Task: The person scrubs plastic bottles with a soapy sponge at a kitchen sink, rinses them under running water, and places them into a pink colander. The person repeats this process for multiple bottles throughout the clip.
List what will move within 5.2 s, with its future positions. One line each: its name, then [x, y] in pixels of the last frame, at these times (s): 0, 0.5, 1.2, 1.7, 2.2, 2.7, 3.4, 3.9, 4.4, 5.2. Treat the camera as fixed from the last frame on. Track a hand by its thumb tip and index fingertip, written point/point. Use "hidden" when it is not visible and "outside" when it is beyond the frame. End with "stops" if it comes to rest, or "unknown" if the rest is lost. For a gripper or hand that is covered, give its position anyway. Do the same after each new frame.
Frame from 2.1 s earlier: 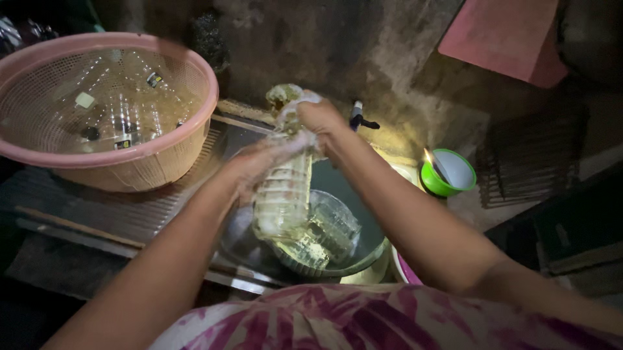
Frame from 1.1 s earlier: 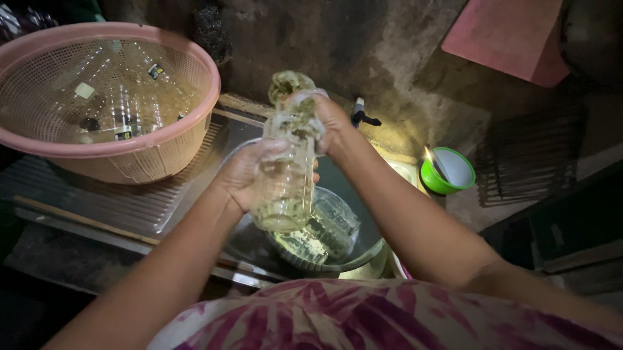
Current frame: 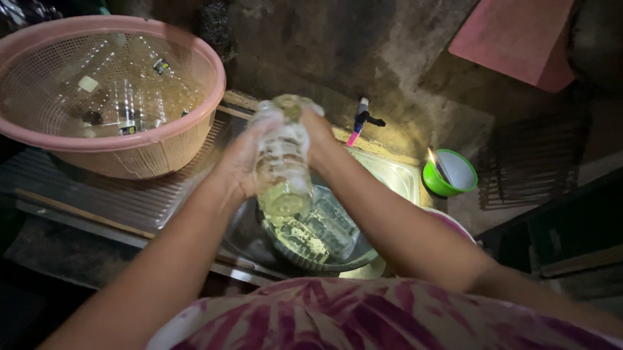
clear ribbed plastic bottle: [283, 170] [261, 192] [258, 188] [237, 179] [238, 171] [239, 171] [238, 157] [254, 163] [302, 219] [296, 229]
soapy yellow-green sponge: [290, 109] [245, 146] [252, 136] [240, 144] [244, 153] [244, 151] [245, 154] [271, 124] [295, 176] [292, 174]
left hand: [279, 115]/[292, 121] [241, 124]/[266, 131] [235, 138]/[254, 151] [222, 123]/[244, 122] [237, 120]/[253, 124] [228, 127]/[249, 127] [230, 108]/[245, 113] [247, 130]/[275, 139] [284, 204]/[294, 203] [276, 198]/[274, 190]
right hand: [282, 99]/[276, 101] [224, 167]/[241, 142] [229, 141]/[239, 134] [222, 157]/[234, 132] [254, 174]/[243, 148] [262, 176]/[246, 143] [257, 195]/[252, 167] [272, 128]/[267, 127] [292, 192]/[297, 180] [282, 177]/[289, 169]

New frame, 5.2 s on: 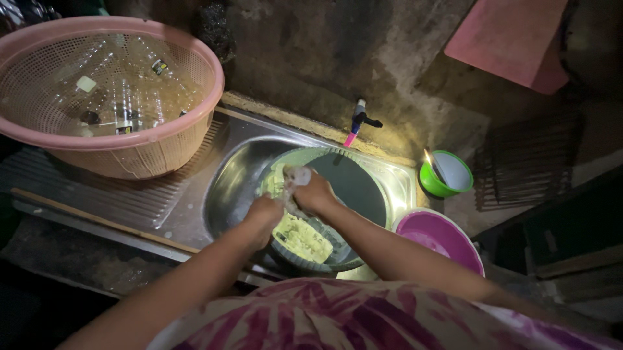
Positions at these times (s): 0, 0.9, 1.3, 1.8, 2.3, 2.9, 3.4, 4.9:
clear ribbed plastic bottle: [301, 234] [311, 246] stops
soapy yellow-green sponge: [296, 179] [307, 241] stops
clear ribbed plastic bottle with dark label: [173, 84] [173, 84] [173, 84] [173, 84] [173, 84] [173, 84] [162, 86] [274, 195]
left hand: [281, 202]/[278, 194] [262, 191]/[245, 163] [210, 122]/[174, 92] [154, 114]/[112, 82] [148, 115]/[111, 85] [157, 105]/[142, 99] [164, 99]/[159, 90] [297, 187]/[270, 170]
right hand: [287, 183]/[294, 174] [277, 188]/[285, 172] [205, 126]/[212, 86] [146, 117]/[151, 78] [139, 109]/[145, 76] [147, 102]/[158, 78] [153, 85]/[179, 70] [308, 197]/[313, 199]

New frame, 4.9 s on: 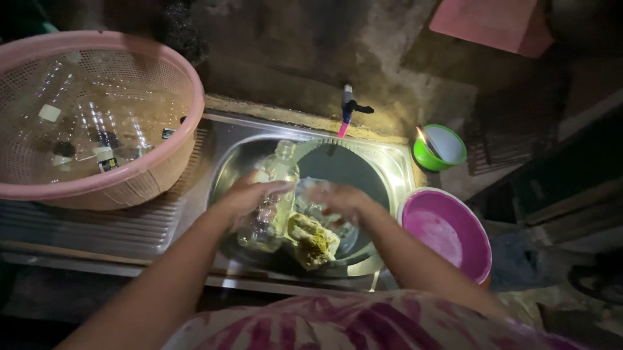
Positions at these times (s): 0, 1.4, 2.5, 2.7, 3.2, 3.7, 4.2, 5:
soapy yellow-green sponge: [311, 239] [284, 169] [305, 90] [296, 90] [275, 85] [258, 80] [264, 81] [230, 145]
clear ribbed plastic bottle with dark label: [270, 197] [278, 190] [304, 188] [304, 192] [287, 200] [259, 196] [264, 197] [236, 192]
left hand: [292, 186]/[261, 170] [291, 169]/[296, 157] [333, 181]/[294, 148] [328, 186]/[316, 164] [304, 182]/[287, 160] [284, 182]/[260, 155] [288, 180]/[265, 155] [197, 131]/[226, 131]
right hand: [304, 194]/[309, 194] [289, 181]/[298, 154] [306, 96]/[297, 88] [291, 105]/[286, 106] [279, 96]/[272, 75] [256, 96]/[256, 73] [261, 97]/[262, 77] [232, 164]/[229, 135]

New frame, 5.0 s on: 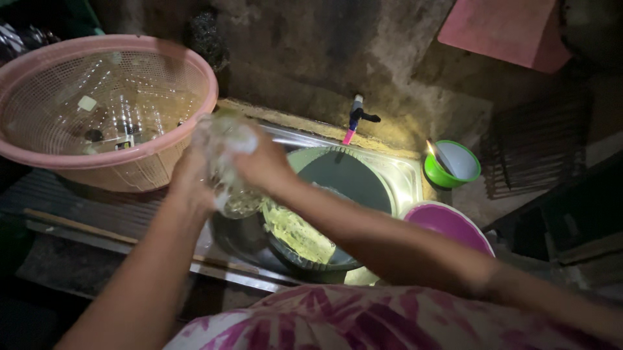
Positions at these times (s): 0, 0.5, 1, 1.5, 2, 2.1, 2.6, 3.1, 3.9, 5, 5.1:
soapy yellow-green sponge: [232, 136] [238, 123] [235, 117] [235, 103] [229, 97] [228, 95] [230, 96] [231, 97] [214, 120] [214, 157] [216, 159]
clear ribbed plastic bottle with dark label: [232, 177] [230, 177] [233, 174] [245, 186] [239, 188] [237, 187] [237, 189] [240, 190] [228, 175] [221, 178] [223, 180]
left hand: [203, 120]/[229, 124] [198, 123]/[230, 125] [198, 120]/[231, 123] [217, 124]/[256, 145] [258, 178]/[218, 142] [252, 157]/[259, 147] [253, 162]/[255, 154] [249, 154]/[252, 151] [194, 121]/[213, 122] [206, 129]/[233, 135] [199, 134]/[227, 143]
right hand: [230, 151]/[231, 126] [225, 130]/[229, 115] [223, 125]/[227, 113] [220, 105]/[214, 104] [224, 105]/[220, 90] [223, 107]/[217, 95] [224, 107]/[217, 96] [225, 104]/[218, 95] [202, 126]/[197, 113] [209, 177]/[207, 136] [214, 192]/[210, 148]

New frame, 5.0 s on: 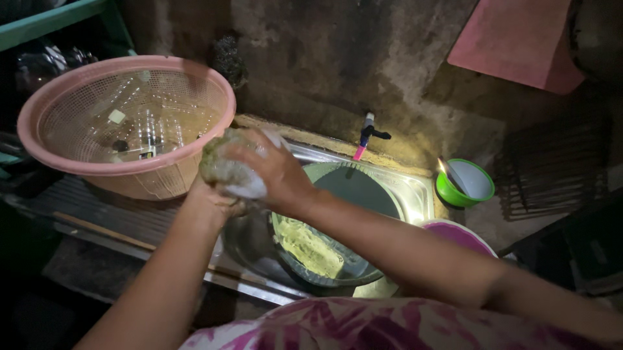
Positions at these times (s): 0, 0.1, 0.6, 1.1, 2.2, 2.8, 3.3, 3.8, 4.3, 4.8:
soapy yellow-green sponge: [232, 165] [234, 167] [250, 119] [245, 129] [234, 145] [248, 160] [291, 190] [298, 209] [286, 223] [309, 236]
clear ribbed plastic bottle with dark label: [237, 187] [239, 188] [251, 176] [245, 181] [245, 186] [263, 202] [295, 218] [298, 232] [291, 240] [312, 249]
left hand: [225, 140]/[250, 146] [218, 145]/[244, 153] [234, 147]/[261, 149] [231, 149]/[249, 155] [213, 141]/[234, 133] [220, 151]/[244, 157] [260, 190]/[292, 193] [273, 199]/[285, 219] [262, 197]/[274, 207] [230, 159]/[207, 145]
right hand: [227, 184]/[227, 146] [230, 198]/[229, 156] [250, 125]/[240, 113] [232, 143]/[248, 127] [237, 150]/[220, 148] [245, 166]/[235, 161] [281, 212]/[278, 193] [296, 228]/[299, 203] [272, 244]/[273, 212] [249, 172]/[248, 130]

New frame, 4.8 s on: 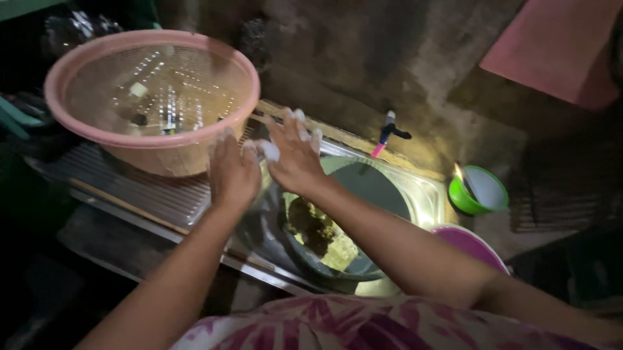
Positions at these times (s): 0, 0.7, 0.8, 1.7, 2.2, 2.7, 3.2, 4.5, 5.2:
soapy yellow-green sponge: [311, 225] [311, 225] [311, 225] [311, 225] [311, 225] [311, 225] [311, 225] [271, 178] [289, 159]
clear smooth plastic bottle: hidden hidden hidden [184, 158] [189, 159] [188, 86] [278, 168] [286, 223] [293, 206]
left hand: [251, 147]/[228, 130] [168, 96]/[143, 76] [169, 99]/[142, 71] [174, 105]/[171, 106] [184, 168]/[192, 157] [180, 35]/[191, 27] [288, 114]/[302, 125] [265, 158]/[293, 167] [256, 139]/[286, 145]
right hand: [268, 162]/[271, 118] [182, 103]/[183, 61] [180, 103]/[181, 62] [184, 106]/[190, 84] [173, 146]/[187, 161] [187, 15]/[188, 23] [280, 98]/[286, 108] [275, 195]/[271, 161] [287, 153]/[292, 140]

